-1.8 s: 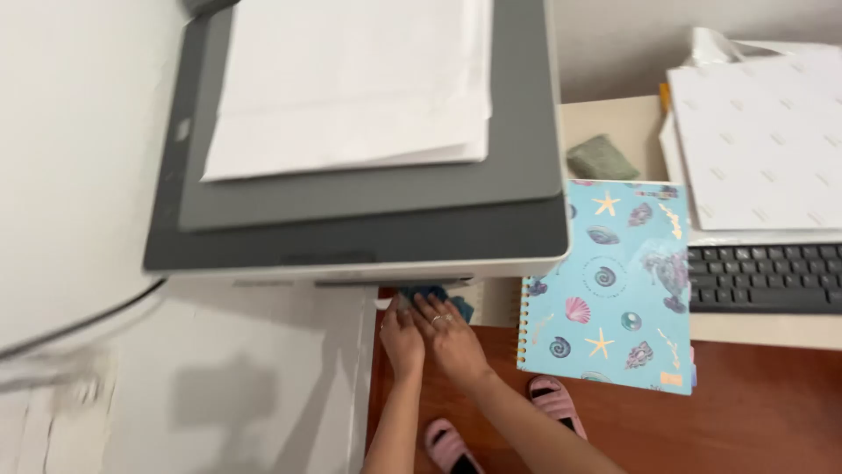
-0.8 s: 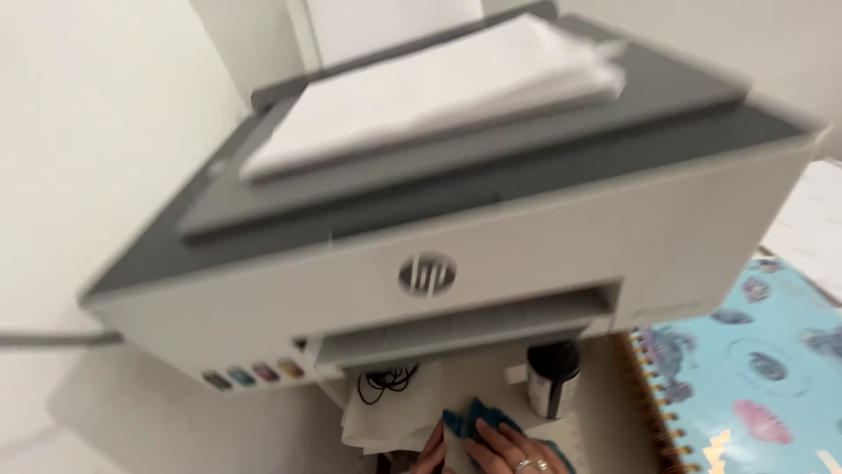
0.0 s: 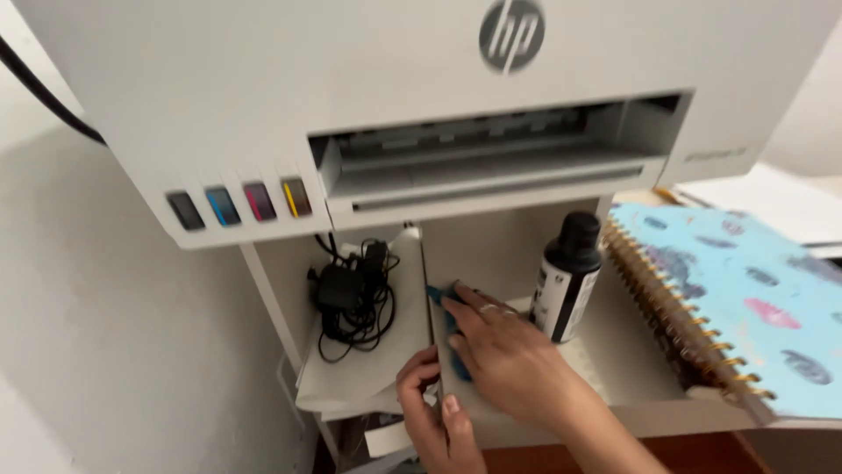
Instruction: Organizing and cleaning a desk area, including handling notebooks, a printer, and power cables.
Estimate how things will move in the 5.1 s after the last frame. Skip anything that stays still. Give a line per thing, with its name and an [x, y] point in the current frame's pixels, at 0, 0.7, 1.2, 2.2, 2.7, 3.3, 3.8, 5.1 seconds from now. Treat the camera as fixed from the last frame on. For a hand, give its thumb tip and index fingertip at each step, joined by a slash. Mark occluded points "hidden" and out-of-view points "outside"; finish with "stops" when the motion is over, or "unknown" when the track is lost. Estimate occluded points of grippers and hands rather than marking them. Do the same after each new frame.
blue cleaning cloth: [454, 323] [436, 220] [475, 344] [584, 337] [501, 225] [481, 279] [562, 261] [452, 342]
black ink bottle with white label: [567, 280] [567, 280] [567, 280] [468, 278] [475, 286] [434, 278] [516, 244] [563, 226]
stack of folded white papers: [375, 355] [356, 367] [372, 371] [372, 371] [372, 371] [372, 371] [372, 371] [376, 324]
left hand: [444, 380]/[437, 366] [455, 391]/[445, 362] [486, 368]/[443, 313] [503, 305]/[466, 287] [521, 319]/[457, 301] [492, 307]/[428, 294] [549, 281]/[494, 258] [352, 356]/[356, 351]
right hand: [461, 339]/[458, 297] [431, 248]/[428, 231] [488, 415]/[469, 387] [584, 365]/[595, 347] [490, 268]/[487, 235] [487, 332]/[483, 302] [551, 295]/[559, 290] [430, 347]/[433, 322]

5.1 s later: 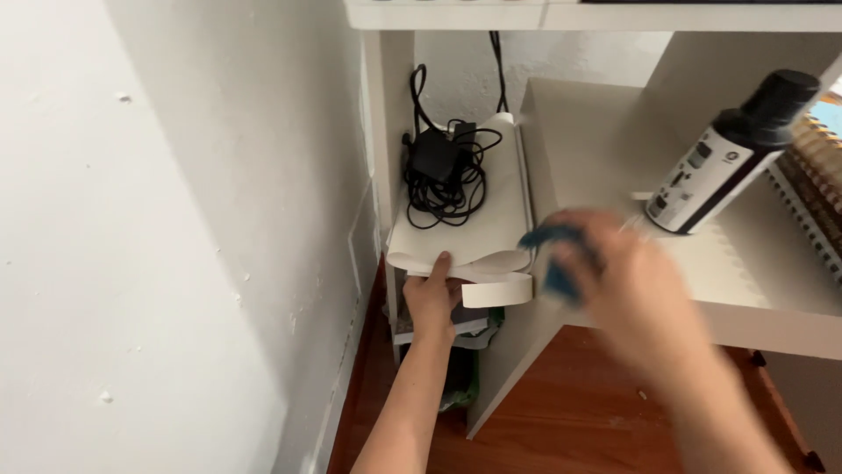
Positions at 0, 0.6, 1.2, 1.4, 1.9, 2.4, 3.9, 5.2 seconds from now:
blue cleaning cloth: [558, 258] [628, 219] [628, 219] [628, 219] [628, 219] [628, 219] hidden [640, 269]
stack of folded white papers: [467, 230] [463, 255] [468, 272] [476, 283] [481, 314] [533, 440] outside outside
black power adapter with coiled cable: [441, 165] [435, 188] [432, 208] [432, 208] [450, 178] [464, 175] hidden [437, 174]
left hand: [445, 253]/[443, 251] [441, 281]/[457, 282] [409, 319]/[379, 305] [431, 305]/[407, 255] [456, 237]/[474, 200] [472, 258]/[455, 218] outside/[535, 466] [557, 339]/[544, 336]
right hand: [558, 251]/[559, 230] [478, 302]/[494, 297] [454, 324]/[456, 312] [453, 322]/[447, 314] [494, 396]/[519, 361] outside outside [661, 330]/[655, 303]

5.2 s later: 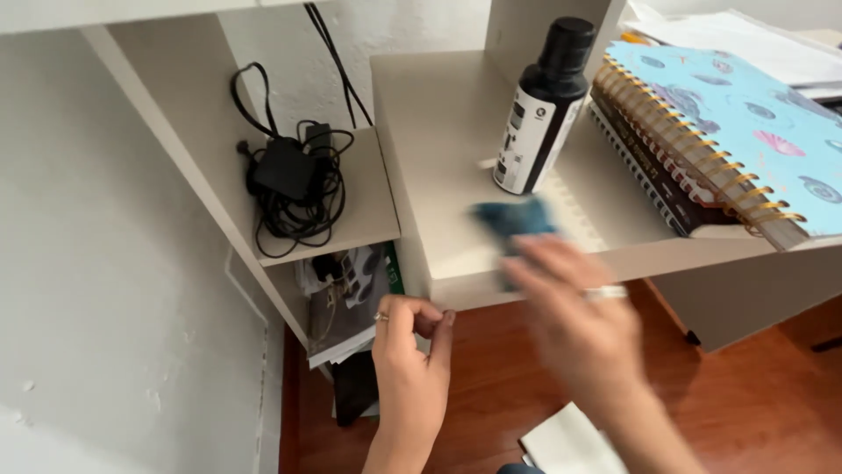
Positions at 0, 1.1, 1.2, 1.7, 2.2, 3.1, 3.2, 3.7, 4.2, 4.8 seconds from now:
blue cleaning cloth: [516, 226] [536, 191] [510, 167] [542, 227] [431, 247] [399, 118] [397, 119] [379, 182] [388, 195] [331, 400]
black ink bottle with white label: [542, 112] [495, 101] [468, 101] [452, 110] [484, 101] [484, 101] [484, 101] [484, 101] [484, 101] hidden
black power adapter with coiled cable: [292, 178] [292, 178] [292, 178] [292, 178] [292, 178] [289, 153] [290, 153] [260, 153] [241, 236] [241, 236]
small black charger with white cable: [326, 269] [326, 269] [326, 269] [326, 269] [326, 269] [326, 269] [326, 269] [326, 269] [326, 269] [319, 245]
left hand: [450, 317]/[435, 319] [527, 159]/[484, 136] [502, 151]/[453, 127] [473, 162]/[424, 129] [346, 276]/[334, 244] [342, 194]/[323, 155] [341, 197]/[326, 156] [335, 206]/[306, 165] [340, 322]/[338, 307] [305, 392]/[327, 384]
right hand: [530, 285]/[516, 262] [552, 197]/[560, 165] [515, 167]/[526, 138] [558, 259]/[551, 216] [403, 301]/[399, 280] [372, 140]/[378, 127] [375, 141]/[376, 138] [363, 205]/[357, 186] [361, 232]/[353, 210] [318, 278]/[325, 251]

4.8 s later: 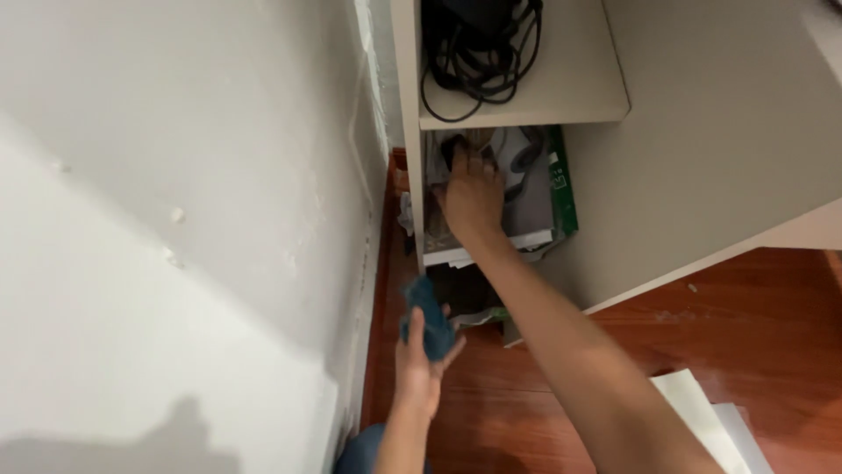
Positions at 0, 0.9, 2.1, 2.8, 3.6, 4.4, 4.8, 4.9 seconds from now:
blue cleaning cloth: [429, 320] [459, 392] [421, 363] [420, 359] [428, 366] [397, 323] [391, 327] [392, 339]
small black charger with white cable: [454, 150] [558, 374] [637, 413] stops
small grey-white paper sheet: [429, 171] [429, 171] [429, 171] [438, 144] [666, 422] hidden hidden hidden
left hand: [417, 309]/[431, 304] [446, 382]/[454, 387] [408, 363]/[413, 354] [407, 356]/[424, 347] [417, 358]/[426, 354] [405, 326]/[406, 318] [397, 329]/[395, 322] [399, 341]/[395, 333]
right hand: [441, 189]/[455, 159] [581, 386]/[573, 363] [470, 336]/[474, 312] [428, 141]/[441, 142] [684, 435]/[707, 431] [423, 328]/[418, 310] [408, 258]/[416, 226] [415, 238]/[411, 204]

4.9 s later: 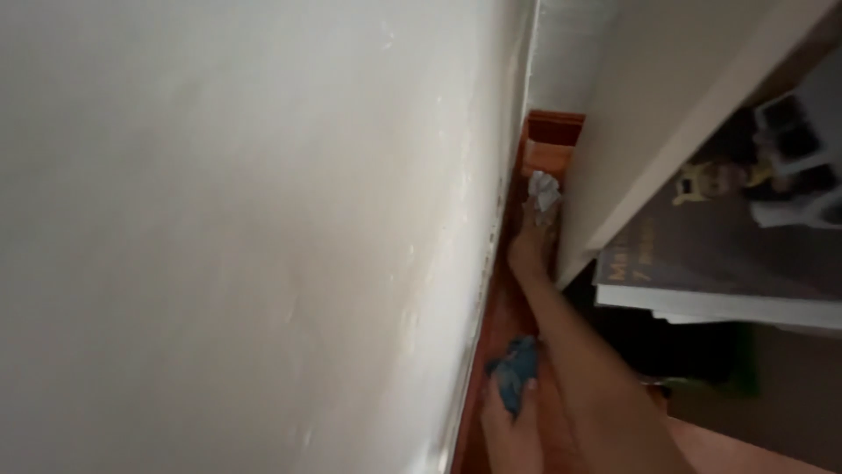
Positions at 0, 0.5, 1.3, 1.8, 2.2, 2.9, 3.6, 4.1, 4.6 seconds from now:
blue cleaning cloth: [516, 371] [515, 364] [552, 370] [546, 363] [609, 358] [654, 344] [642, 335] [646, 359] hidden
crumpled white tissue with blue pen: [543, 194] [514, 305] outside outside outside stops
grey book with car on cover: [743, 204] [743, 204] [743, 204] [743, 204] [743, 204] [768, 201] [722, 168] [725, 185] [674, 146]
torn green paper ream wrapper: outside outside outside outside outside outside [820, 206] [786, 206] [740, 187]
left hand: [529, 379]/[516, 363] [532, 371]/[517, 360] [565, 383]/[543, 364] [560, 376]/[540, 360] [628, 361]/[600, 356] [649, 294]/[653, 241] [653, 254]/[637, 218] [718, 284]/[669, 218] [640, 217]/[633, 167]
right hand: [529, 238]/[534, 195] [502, 347]/[504, 337] outside outside [735, 388]/[820, 329] [761, 299]/outside [700, 278]/[777, 279] [670, 273]/[659, 256] [651, 292]/[694, 286]

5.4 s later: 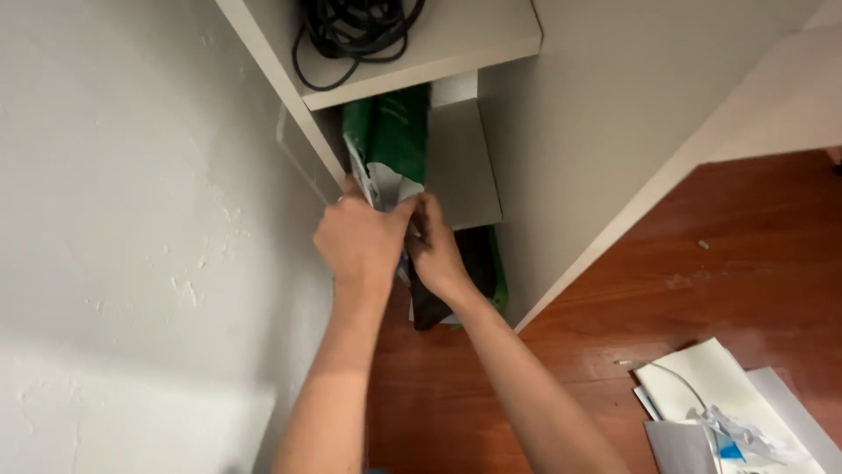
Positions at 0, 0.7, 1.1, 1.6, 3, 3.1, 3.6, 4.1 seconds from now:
blue cleaning cloth: hidden [412, 262] [406, 289] [412, 315] [471, 69] [475, 53] [493, 128] [491, 132]
torn green paper ream wrapper: [391, 147] [352, 154] [366, 139] [408, 136] [405, 128] [411, 123] stops
left hand: [414, 197]/[360, 195] [377, 188]/[382, 201] [398, 192]/[375, 218] [366, 254]/[375, 271] [413, 229]/[412, 177] [417, 229]/[416, 179] [420, 236]/[421, 184] [407, 291]/[417, 253]
right hand: [407, 234]/[405, 194] [432, 225]/[406, 155] [407, 236]/[398, 162] [414, 328]/[415, 281] [458, 96]/[456, 81] [454, 88]/[454, 79] [477, 151]/[467, 121] [485, 151]/[471, 123]

